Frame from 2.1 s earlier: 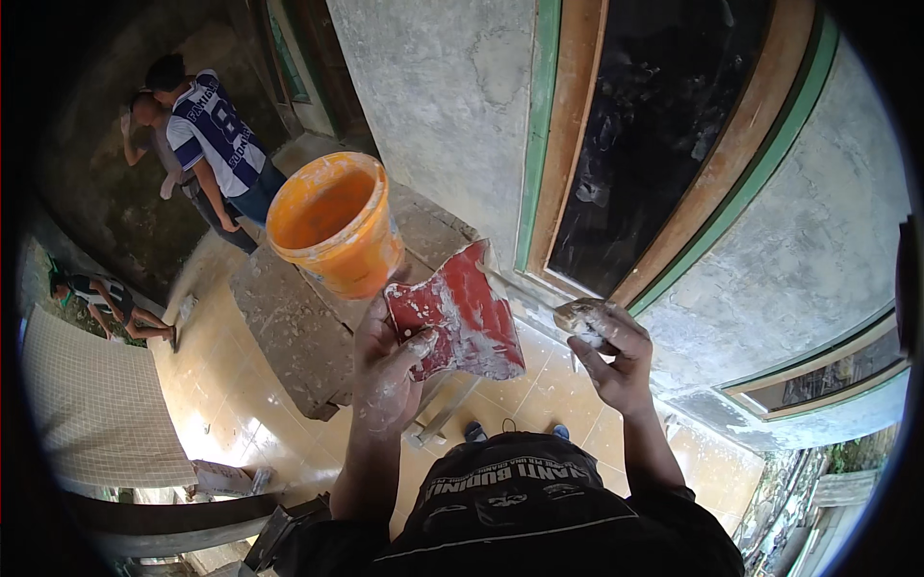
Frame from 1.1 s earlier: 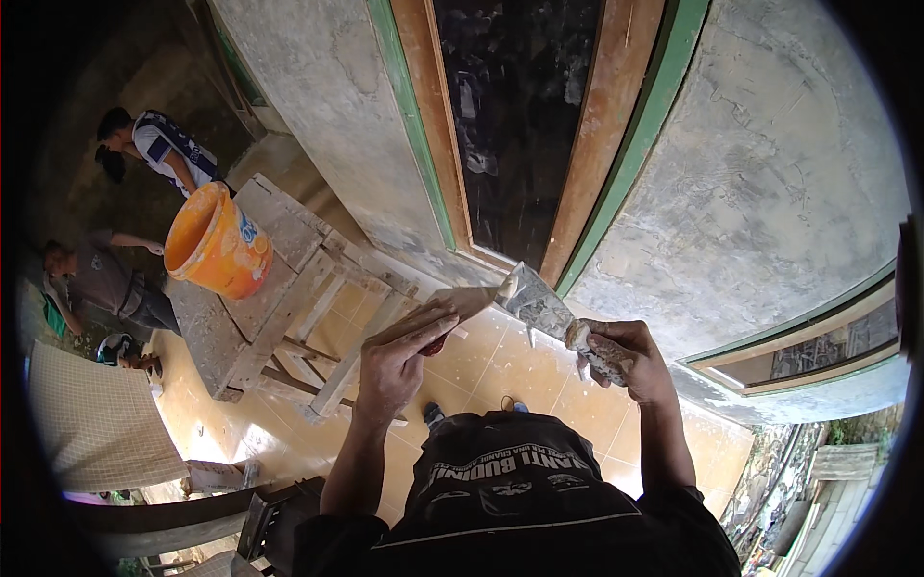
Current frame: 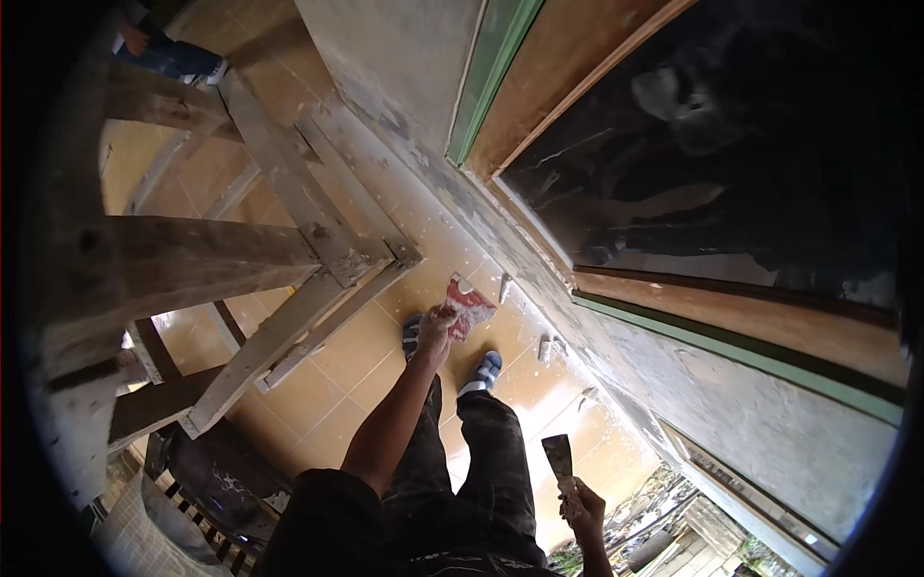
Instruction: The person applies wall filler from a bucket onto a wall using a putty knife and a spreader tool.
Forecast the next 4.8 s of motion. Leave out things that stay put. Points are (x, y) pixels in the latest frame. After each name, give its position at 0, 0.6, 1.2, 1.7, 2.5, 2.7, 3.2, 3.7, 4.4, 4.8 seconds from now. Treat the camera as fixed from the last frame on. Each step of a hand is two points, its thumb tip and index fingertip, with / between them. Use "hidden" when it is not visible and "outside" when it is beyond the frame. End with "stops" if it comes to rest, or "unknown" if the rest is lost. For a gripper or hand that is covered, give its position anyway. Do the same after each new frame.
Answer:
red plastic spreader: (465, 306) (508, 249) (486, 250) (564, 312) (546, 346) (531, 347) (568, 446) (587, 512) outside outside
metal putty knife: (562, 469) (590, 466) (594, 471) (591, 478) (595, 448) (596, 414) (617, 466) (680, 492) outside outside
left hand: (456, 312)/(453, 304) (500, 255)/(499, 240) (491, 260)/(486, 241) (563, 326)/(556, 301) (543, 358)/(539, 354) (520, 364)/(514, 348) (549, 477)/(553, 451) (547, 551)/(555, 517) outside outside
right hand: (572, 486)/(562, 487) (595, 479)/(591, 476) (599, 484)/(594, 485) (597, 489)/(592, 491) (601, 462)/(592, 465) (613, 431)/(600, 429) (647, 483)/(630, 490) (697, 512)/(670, 515) outside outside

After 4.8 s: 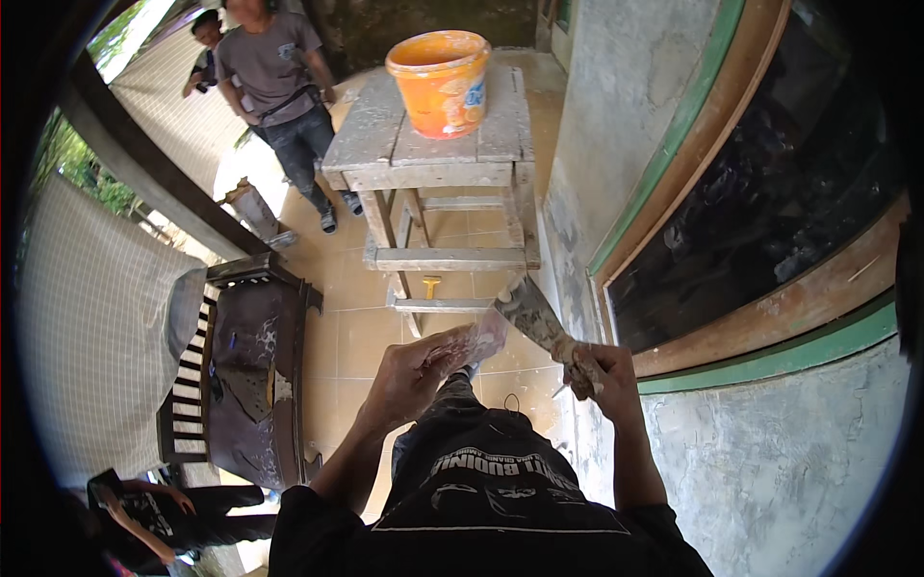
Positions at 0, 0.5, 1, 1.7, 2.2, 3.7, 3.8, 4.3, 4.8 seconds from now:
red plastic spreader: (471, 342) (439, 232) (380, 27) (364, 48) (351, 63) (344, 86) (344, 93) (330, 72) (350, 40)
metal putty knife: (543, 326) (536, 247) (558, 123) (449, 90) (425, 108) (439, 142) (437, 140) (449, 137) (508, 139)
orange plastic bucket: (439, 82) (439, 82) (439, 82) (444, 101) (438, 118) (444, 137) (446, 141) (427, 83) (427, 83)
left hand: (447, 350)/(460, 332) (405, 232)/(418, 226) (387, 43)/(382, 28) (383, 85)/(350, 60) (365, 105)/(337, 78) (399, 146)/(367, 115) (404, 159)/(375, 126) (371, 115)/(342, 88) (353, 55)/(356, 49)
right hand: (577, 351)/(563, 365) (559, 279)/(562, 260) (563, 164)/(560, 153) (470, 106)/(469, 104) (441, 133)/(447, 127) (455, 174)/(463, 158) (443, 175)/(451, 159) (488, 158)/(485, 151) (524, 180)/(516, 165)

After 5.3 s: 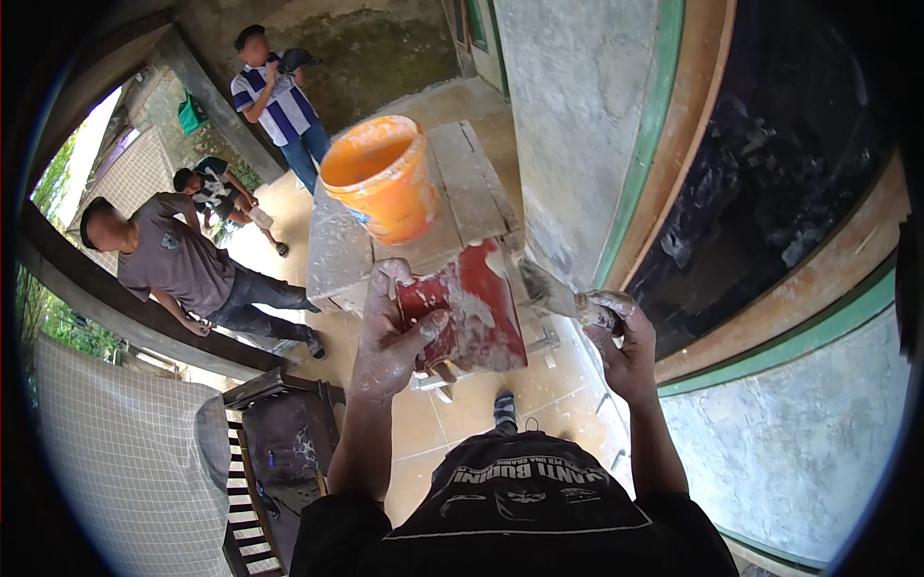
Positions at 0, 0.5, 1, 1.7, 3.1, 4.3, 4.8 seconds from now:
red plastic spreader: (466, 307) (523, 361) (551, 412) (553, 422) (613, 378) (641, 405) (642, 405)
metal putty knife: (563, 297) (647, 350) (632, 401) (631, 434) (636, 528) (652, 531) (650, 530)
left hand: (441, 311)/(413, 277) (502, 371)/(490, 328) (533, 420)/(541, 409) (539, 420)/(540, 411) (613, 387)/(614, 380) (640, 413)/(640, 397) (642, 416)/(642, 399)
right hand: (583, 332)/(591, 301) (658, 386)/(652, 375) (662, 426)/(646, 422) (642, 459)/(643, 448) (642, 533)/(634, 539) (655, 540)/(646, 545) (654, 539)/(646, 544)

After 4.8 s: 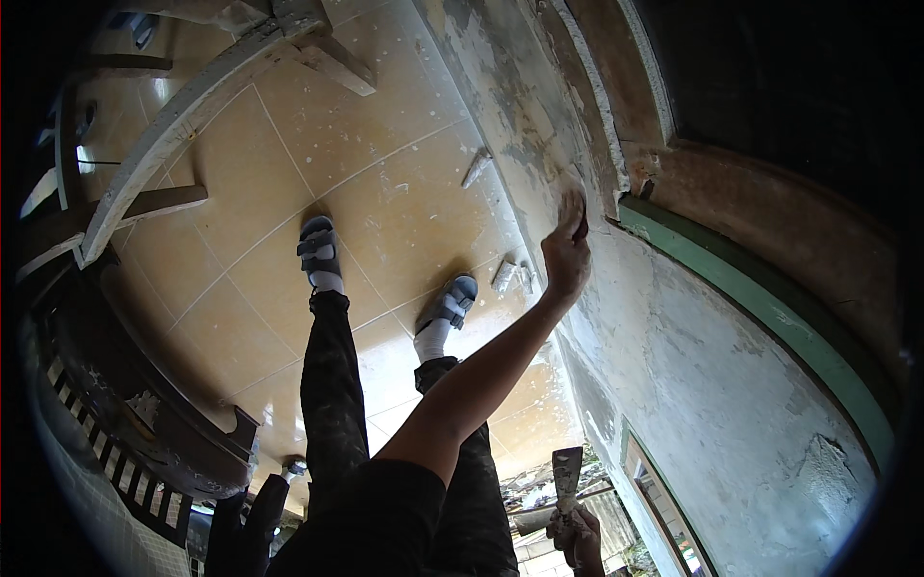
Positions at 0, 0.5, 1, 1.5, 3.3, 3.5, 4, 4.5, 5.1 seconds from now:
red plastic spreader: (575, 211) (569, 165) (494, 100) (499, 159) (529, 131) (478, 101) (548, 209) (591, 267) (461, 564)
metal putty knife: (567, 486) (566, 487) (564, 490) (565, 493) (552, 488) (557, 489) (554, 484) (563, 466) (666, 532)
left hand: (572, 237)/(578, 199) (569, 184)/(567, 150) (516, 140)/(513, 97) (500, 202)/(499, 165) (509, 148)/(516, 119) (476, 135)/(479, 103) (527, 221)/(537, 195) (585, 294)/(583, 265) outside/(367, 550)
right hand: (573, 513)/(559, 512) (573, 513)/(559, 509) (573, 515)/(560, 512) (571, 516)/(558, 514) (558, 511)/(547, 506) (562, 514)/(549, 511) (560, 508)/(546, 508) (571, 492)/(556, 493) outside

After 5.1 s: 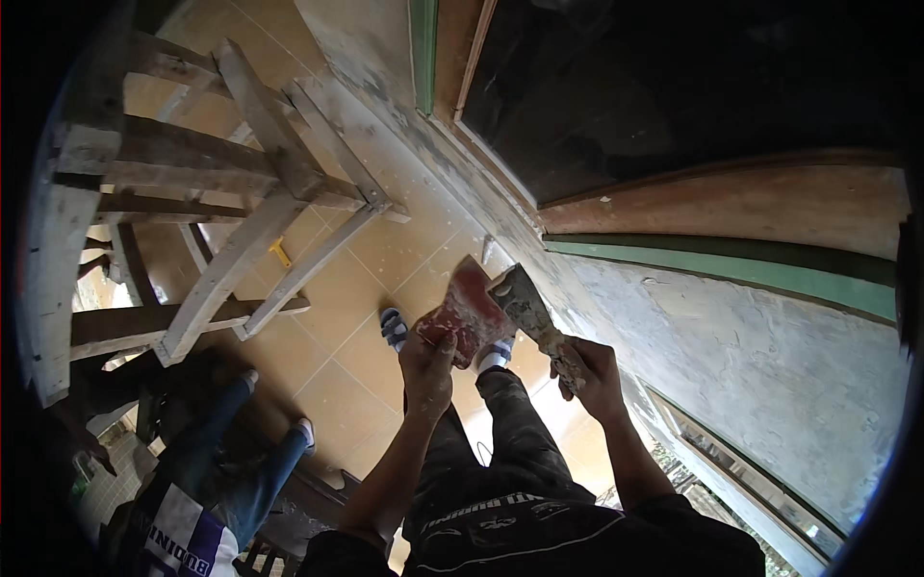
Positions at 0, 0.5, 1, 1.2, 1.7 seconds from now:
red plastic spreader: (466, 312) (352, 359) (199, 368) (176, 396) hidden
metal putty knife: (534, 317) (427, 348) (384, 362) (322, 339) (225, 252)
left hand: (457, 336)/(449, 315) (341, 378)/(338, 339) (185, 405)/(181, 376) (150, 412)/(156, 377) unknown
right hand: (560, 351)/(546, 358) (488, 407)/(475, 427) (459, 436)/(442, 444) (396, 438)/(397, 405) (344, 308)/(359, 354)

